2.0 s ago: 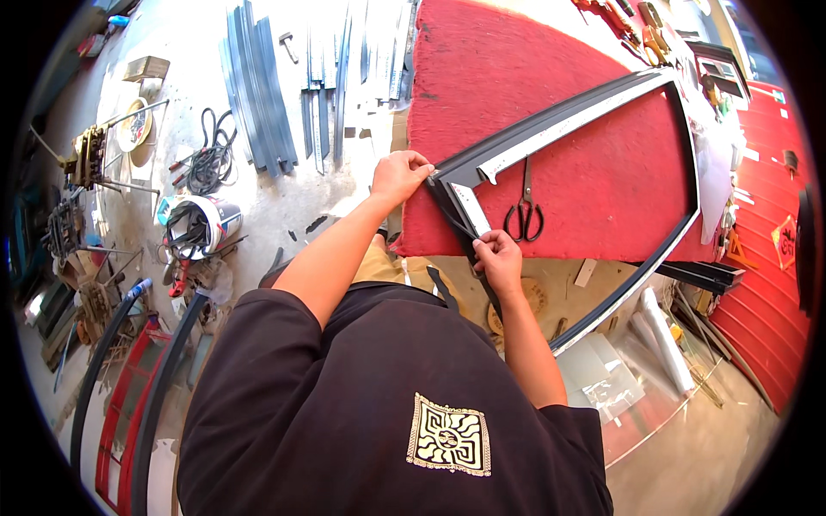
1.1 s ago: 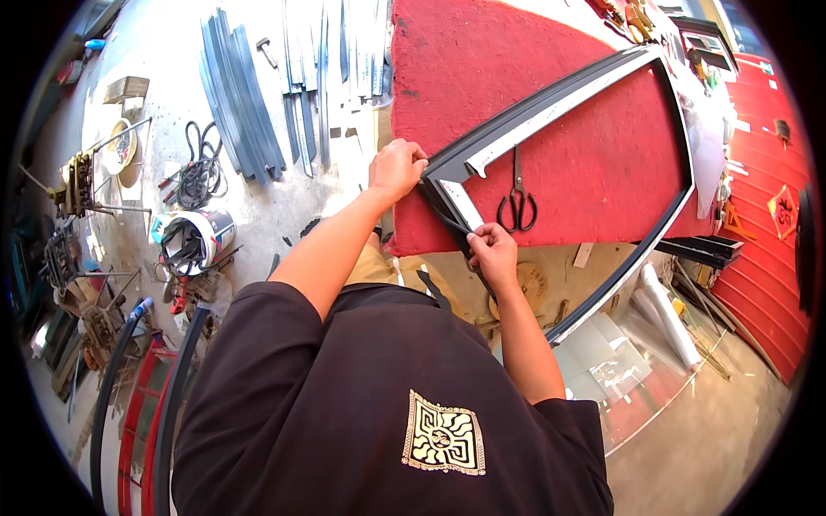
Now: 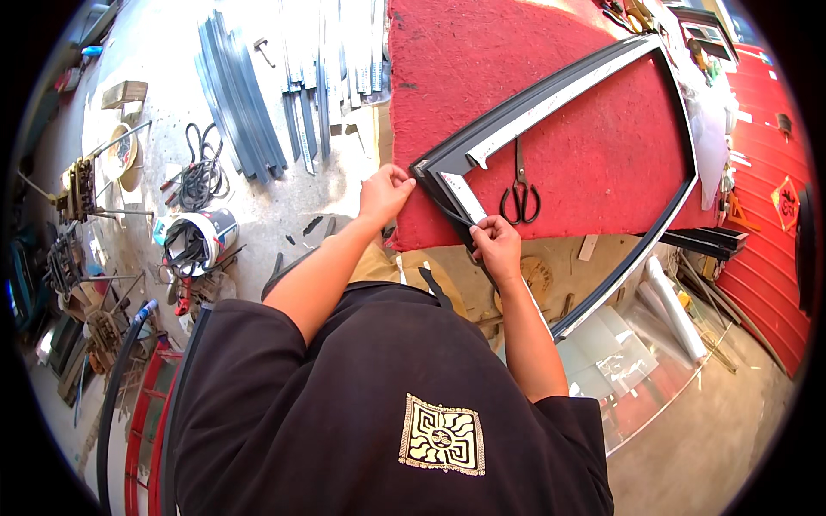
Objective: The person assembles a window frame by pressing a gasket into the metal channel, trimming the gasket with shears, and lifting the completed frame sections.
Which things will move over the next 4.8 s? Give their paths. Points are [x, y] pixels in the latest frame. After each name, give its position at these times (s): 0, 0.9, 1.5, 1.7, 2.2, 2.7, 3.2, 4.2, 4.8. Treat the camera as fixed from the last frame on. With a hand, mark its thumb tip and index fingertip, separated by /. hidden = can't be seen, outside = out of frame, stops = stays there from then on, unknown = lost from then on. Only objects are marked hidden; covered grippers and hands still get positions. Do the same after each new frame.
black rubber gasket strip: [449, 213] [443, 207] [437, 201] [437, 202] [434, 203] [424, 206] [447, 228] [454, 229] [461, 239]
left hand: [412, 178]/[405, 177] [413, 172]/[406, 180] [408, 164]/[400, 172] [413, 173]/[404, 182] [415, 179]/[403, 183] [410, 185]/[397, 187] [422, 184]/[406, 184] [399, 159]/[391, 171] [425, 183]/[410, 188]
right hand: [475, 224]/[478, 227] [467, 222]/[471, 224] [463, 221]/[467, 221] [462, 221]/[467, 221] [459, 220]/[463, 216] [451, 218]/[456, 217] [459, 267]/[468, 252] [495, 280]/[500, 276] [495, 276]/[501, 276]

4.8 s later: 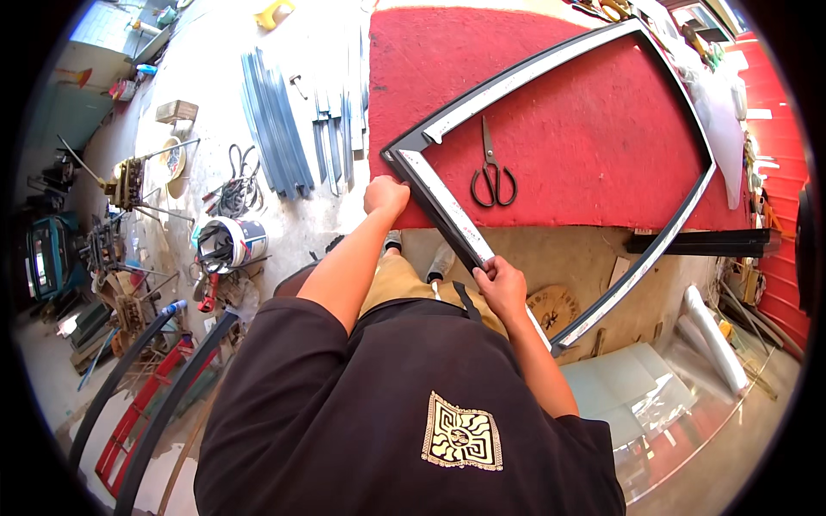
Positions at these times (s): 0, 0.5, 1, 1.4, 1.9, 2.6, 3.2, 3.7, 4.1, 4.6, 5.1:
left hand: [409, 180]/[398, 186] [409, 186]/[398, 190] [414, 195]/[403, 193] [407, 188]/[401, 194] [417, 197]/[408, 199] [415, 197]/[403, 196] [418, 204]/[406, 202] [419, 205]/[405, 205] [412, 201]/[401, 200] [419, 207]/[407, 207] [423, 214]/[413, 217]
right hand: [477, 267]/[486, 270] [475, 267]/[486, 268] [475, 267]/[485, 267] [474, 265]/[485, 267] [474, 264]/[485, 265] [470, 260]/[479, 259] [465, 257]/[477, 254] stops

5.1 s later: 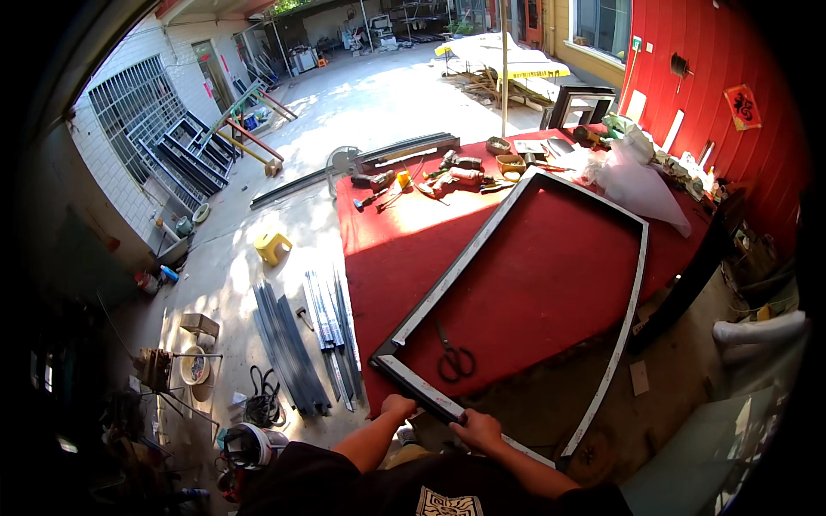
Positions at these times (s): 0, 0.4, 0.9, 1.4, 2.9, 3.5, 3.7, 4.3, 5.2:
black rubber gasket strip: [434, 414] [436, 415] [440, 418] [443, 418] [482, 454] [495, 458] stops
left hand: [416, 403]/[410, 408] [418, 405]/[412, 409] [424, 406]/[419, 412] [434, 408]/[430, 412] [449, 416]/[447, 419] [449, 415]/[448, 419] [446, 414]/[444, 417] [447, 417]/[446, 417] [452, 422]/[451, 423]
right hand: [452, 424]/[465, 421] [453, 426]/[465, 422] [454, 424]/[466, 422] [456, 425]/[468, 422] [514, 492]/[520, 490] [532, 490]/[540, 488] [528, 492]/[533, 490] [525, 487]/[527, 486] [512, 484]/[513, 481]

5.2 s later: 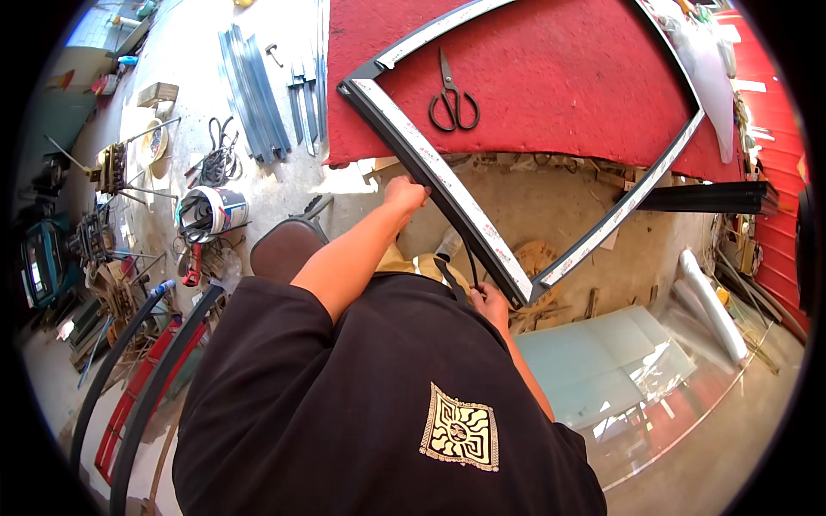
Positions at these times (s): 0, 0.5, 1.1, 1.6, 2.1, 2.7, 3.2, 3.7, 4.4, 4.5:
black-handled shears: [450, 92] [450, 92] [450, 92] [450, 92] [450, 92] [450, 92] [450, 90] [493, 165] [472, 235] [472, 234]
black rubber gasket strip: [465, 245] [462, 242] [455, 250] [455, 248] [455, 247] [452, 236] [451, 233] [448, 233] [444, 211] [443, 211]
left hand: [428, 186]/[426, 187] [422, 172]/[417, 175] [447, 217]/[447, 224] stops
right hand: [474, 288]/[475, 283] [473, 283]/[475, 278] [460, 279]/[462, 272] [461, 275]/[463, 270] [462, 272]/[465, 266] [478, 177]/[484, 167] [449, 111]/[471, 105] [492, 188]/[507, 187] [475, 245]/[517, 243] [474, 244]/[516, 242]

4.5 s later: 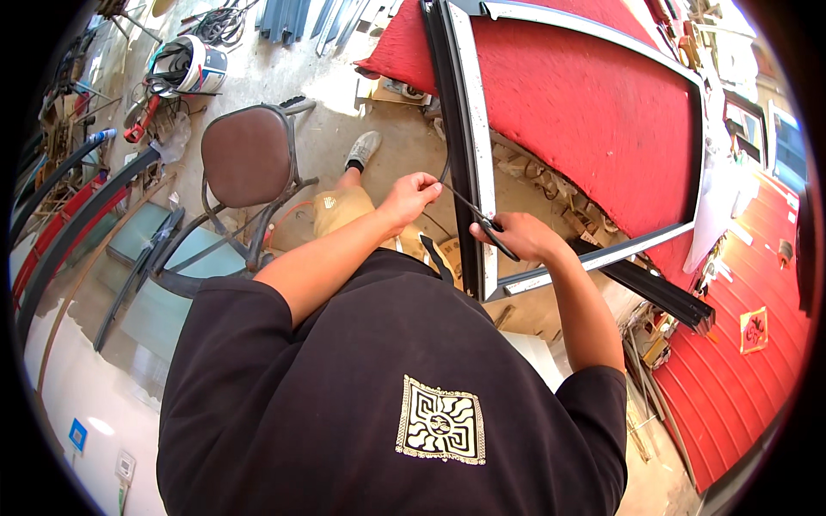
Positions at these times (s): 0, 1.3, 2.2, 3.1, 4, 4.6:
black-handled shears: [478, 215] [472, 205] [477, 208] [552, 127] [552, 135] [552, 135]
black rubber gasket strip: [443, 174] [445, 176] [441, 190] [433, 203] [427, 199] [422, 202]
left hand: [440, 184]/[440, 186] [439, 185]/[437, 189] [442, 190]/[440, 196] [450, 170]/[435, 169] [439, 157]/[428, 156] [438, 155]/[423, 155]
right hand: [472, 225]/[504, 241] [460, 209]/[496, 229] [466, 216]/[506, 230] [541, 146]/[559, 136] unknown

